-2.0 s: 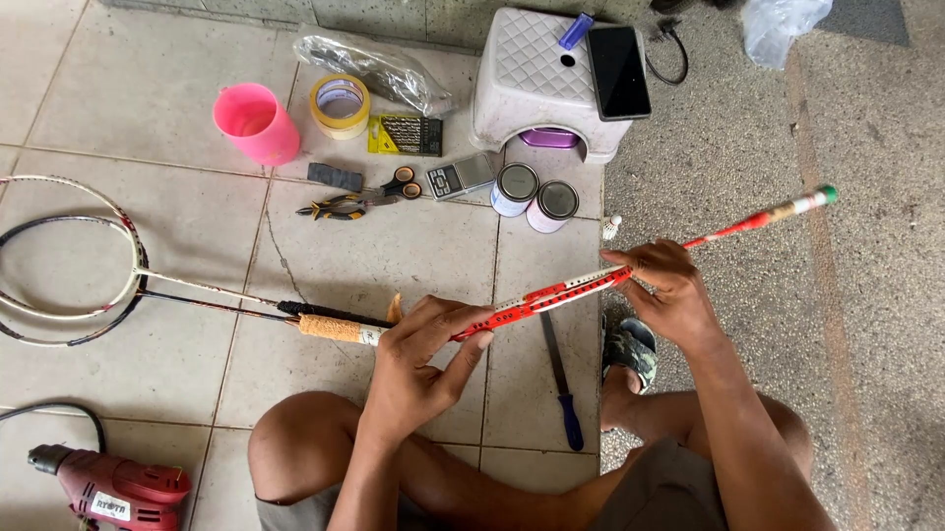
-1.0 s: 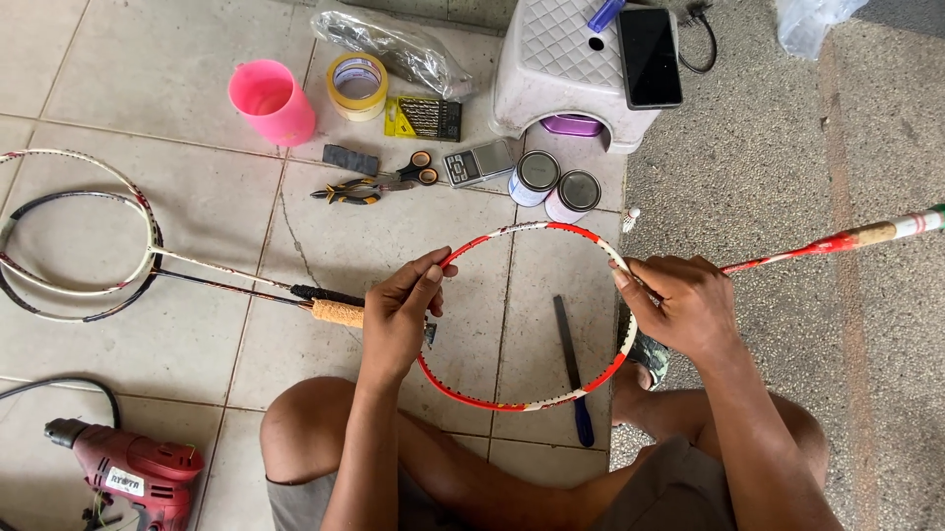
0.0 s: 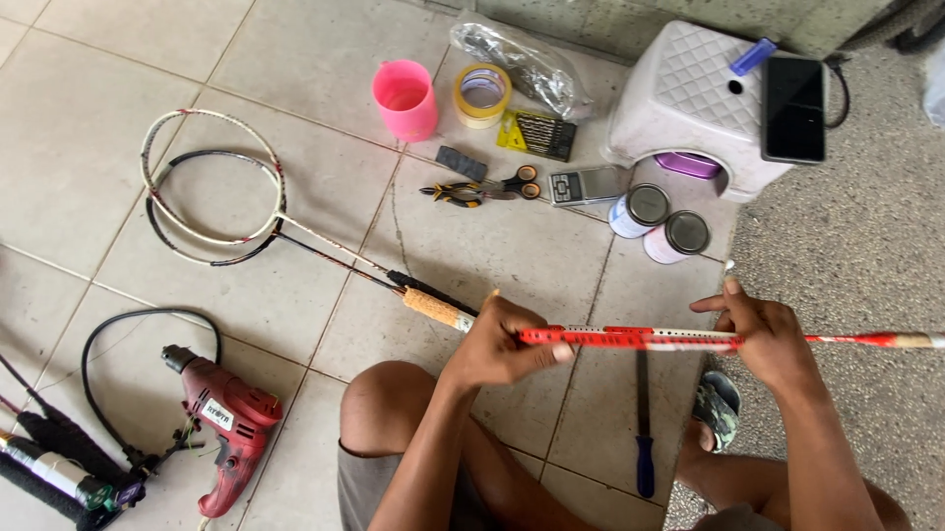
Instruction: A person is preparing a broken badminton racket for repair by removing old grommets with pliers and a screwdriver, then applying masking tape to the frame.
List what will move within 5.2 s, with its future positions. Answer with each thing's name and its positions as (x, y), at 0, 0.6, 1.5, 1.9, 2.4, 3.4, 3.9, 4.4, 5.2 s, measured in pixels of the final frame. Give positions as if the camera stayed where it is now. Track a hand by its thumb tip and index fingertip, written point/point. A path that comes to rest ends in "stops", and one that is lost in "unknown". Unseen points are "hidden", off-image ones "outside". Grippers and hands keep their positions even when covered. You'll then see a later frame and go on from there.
red and white badminton racket: (729, 341) (653, 291) (655, 267) (669, 289) (769, 296) (797, 274) (832, 266) (763, 253) (765, 251)
yellow and black pliers: (456, 193) (456, 193) (404, 149) (571, 87) (685, 350) (806, 363) (879, 343) (791, 312) (756, 372)
left hand: (572, 355)/(522, 367) (542, 265)/(553, 259) (537, 247)/(552, 252) (560, 258)/(570, 256) (606, 277)/(609, 296) (661, 283)/(626, 234) (750, 390)/(760, 353) (695, 343)/(721, 317) (708, 347)/(731, 325)
right hand: (728, 277)/(691, 316) (610, 192)/(611, 186) (398, 143)/(396, 129) (582, 58)/(565, 46) (679, 363)/(681, 330) (771, 347)/(789, 354) (831, 328)/(853, 330) (762, 300)/(770, 314) (768, 393)/(755, 336)

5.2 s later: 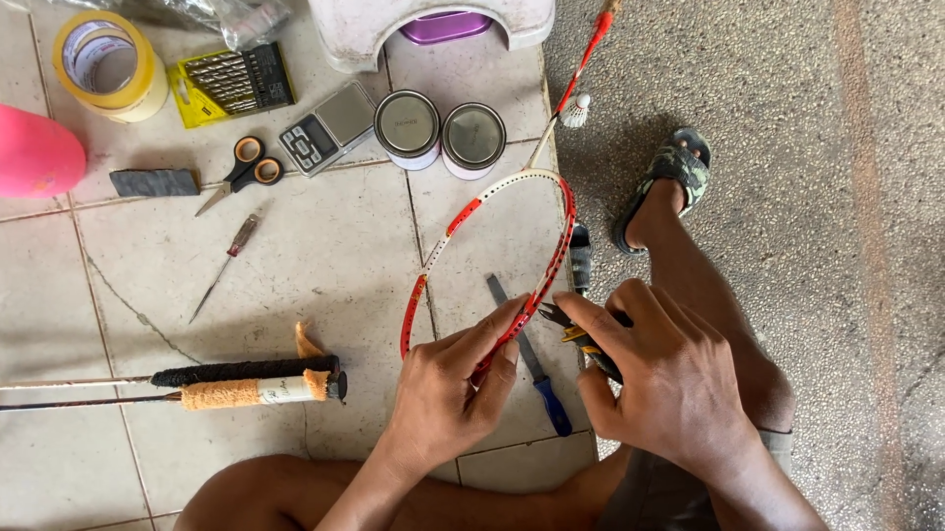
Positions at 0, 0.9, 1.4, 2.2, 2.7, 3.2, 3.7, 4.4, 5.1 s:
yellow and black pliers: (582, 338) (635, 314) (585, 346) (579, 350) (563, 350) (560, 346) (557, 345) (598, 296) (591, 339)
right hand: (601, 362)/(561, 297) (642, 334)/(620, 293) (601, 369)/(569, 301) (600, 366)/(558, 303) (589, 360)/(541, 309) (581, 363)/(539, 307) (584, 359)/(540, 309) (603, 344)/(574, 295) (609, 354)/(570, 301)

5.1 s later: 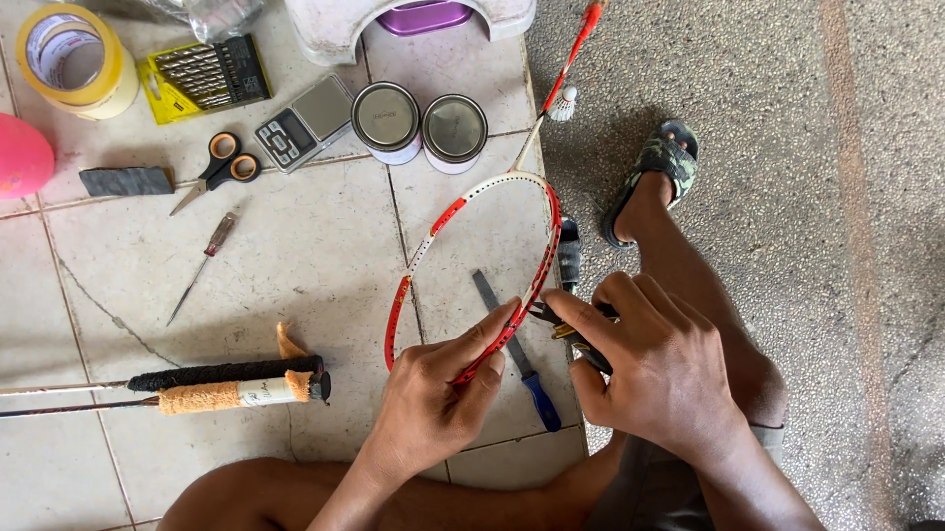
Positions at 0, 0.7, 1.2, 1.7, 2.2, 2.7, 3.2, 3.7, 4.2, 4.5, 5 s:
red and white badminton racket: (514, 173) (511, 172) (520, 171) (520, 167) (516, 153) (523, 153) (525, 156) (519, 160) (516, 158) (517, 160) (532, 138)
yellow and black pliers: (571, 333) (568, 340) (563, 335) (552, 319) (621, 294) (581, 333) (579, 343) (569, 344) (563, 337) (565, 335) (608, 294)
left hand: (495, 359)/(513, 305) (493, 361)/(517, 307) (492, 361)/(513, 307) (489, 351)/(513, 295) (516, 332)/(524, 320) (526, 328)/(536, 322) (542, 327)/(544, 326) (534, 327)/(537, 327) (526, 326)/(532, 317) (527, 329)/(531, 321) (518, 329)/(527, 301)
right hand: (590, 348)/(550, 295) (592, 349)/(549, 305) (586, 348)/(542, 299) (574, 366)/(522, 333) (609, 327)/(615, 254) (599, 364)/(572, 294) (603, 363)/(561, 298) (600, 355)/(553, 303) (591, 350)/(547, 298) (583, 352)/(550, 302) (609, 337)/(578, 291)

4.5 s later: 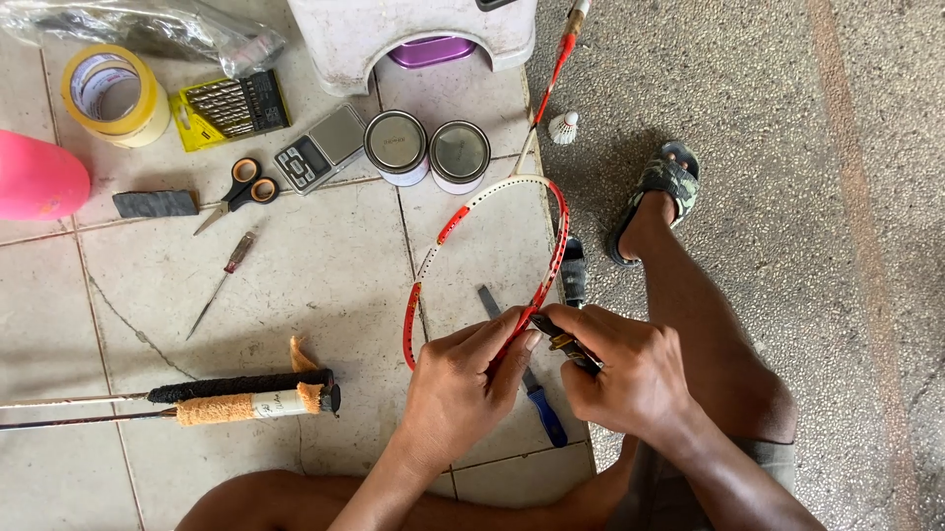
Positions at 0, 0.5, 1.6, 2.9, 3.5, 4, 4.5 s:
red and white badminton racket: (515, 177) (529, 157) (532, 169) (536, 174) (556, 170) (562, 175) (564, 179)
yellow and black pliers: (565, 344) (607, 302) (588, 337) (578, 341) (630, 296) (598, 346) (599, 353)
left hand: (527, 335)/(531, 328) (518, 334)/(526, 309) (535, 335)/(548, 308) (533, 344)/(542, 316) (527, 337)/(531, 329) (545, 346)/(556, 313) (550, 345)/(562, 317)
right hand: (583, 360)/(550, 312) (608, 345)/(577, 300) (608, 350)/(561, 298) (582, 360)/(545, 317) (621, 326)/(626, 255) (614, 372)/(567, 306) (622, 380)/(577, 319)

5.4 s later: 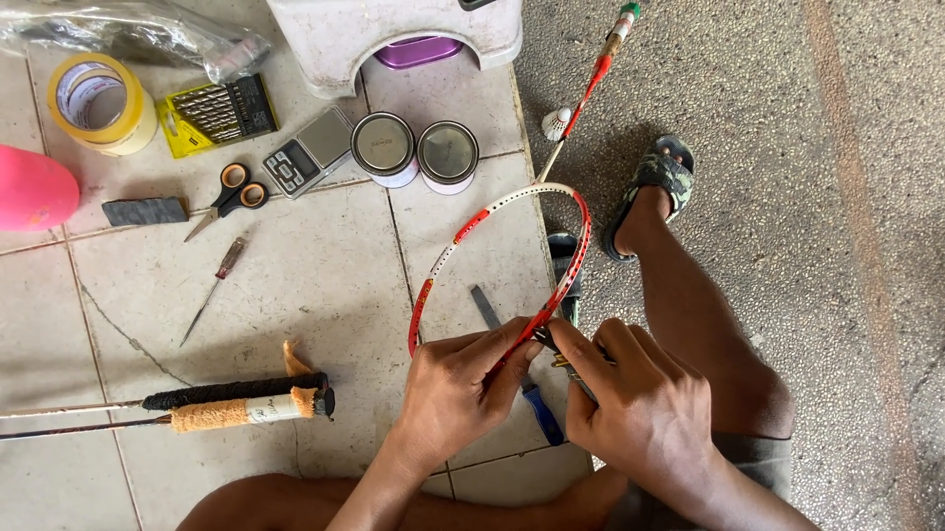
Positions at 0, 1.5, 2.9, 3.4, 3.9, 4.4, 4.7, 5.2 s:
red and white badminton racket: (540, 184) (392, 227) (390, 247) (439, 241) (460, 228) (468, 221) (471, 219) (485, 213)
yellow and black pliers: (567, 360) (423, 341) (407, 351) stops
thin screwdriver with reddish handle: (216, 285) (216, 285) (480, 392) (473, 416) (470, 413) (470, 407) (472, 403) (485, 419)
left hand: (529, 342)/(538, 326) (321, 340)/(325, 331) (331, 369)/(338, 359) (428, 372)/(404, 372) (437, 359)/(417, 374) (444, 358)/(423, 374) (447, 357)/(422, 381) (447, 362)/(430, 378)
right hand: (597, 376)/(556, 322) (427, 350)/(410, 313) (494, 416)/(485, 418) (513, 455)/(487, 412) (503, 452)/(481, 410) (508, 450)/(482, 406) (502, 452)/(486, 398) (498, 433)/(489, 432)

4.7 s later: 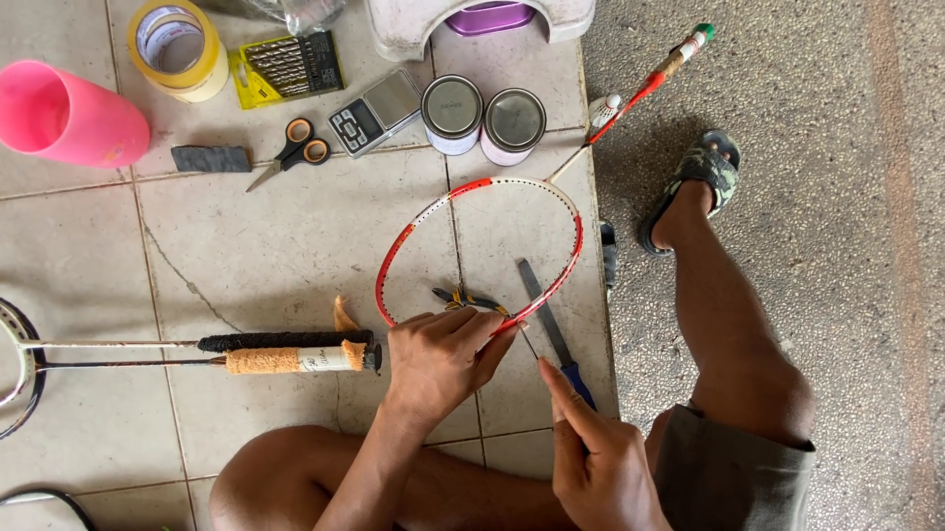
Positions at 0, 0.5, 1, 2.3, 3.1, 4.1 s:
red and white badminton racket: (549, 181) (555, 181) (551, 181) (601, 233) (624, 242) (634, 191)
yellow and black pliers: (464, 299) (464, 299) (464, 299) (517, 353) (492, 332) (489, 362)
thin screwdriver with reddish handle: (540, 360) (539, 384) (529, 357) (510, 298) stops
left hand: (513, 316)/(487, 338) (503, 327)/(485, 340) (452, 320)/(473, 303) (429, 267)/(450, 272) (446, 295)/(456, 303) (360, 251)/(386, 225)
right hand: (558, 415)/(547, 361) (544, 401)/(534, 401) (529, 368)/(526, 353) (520, 374)/(513, 350) (494, 352)/(487, 315) (514, 347)/(511, 325)

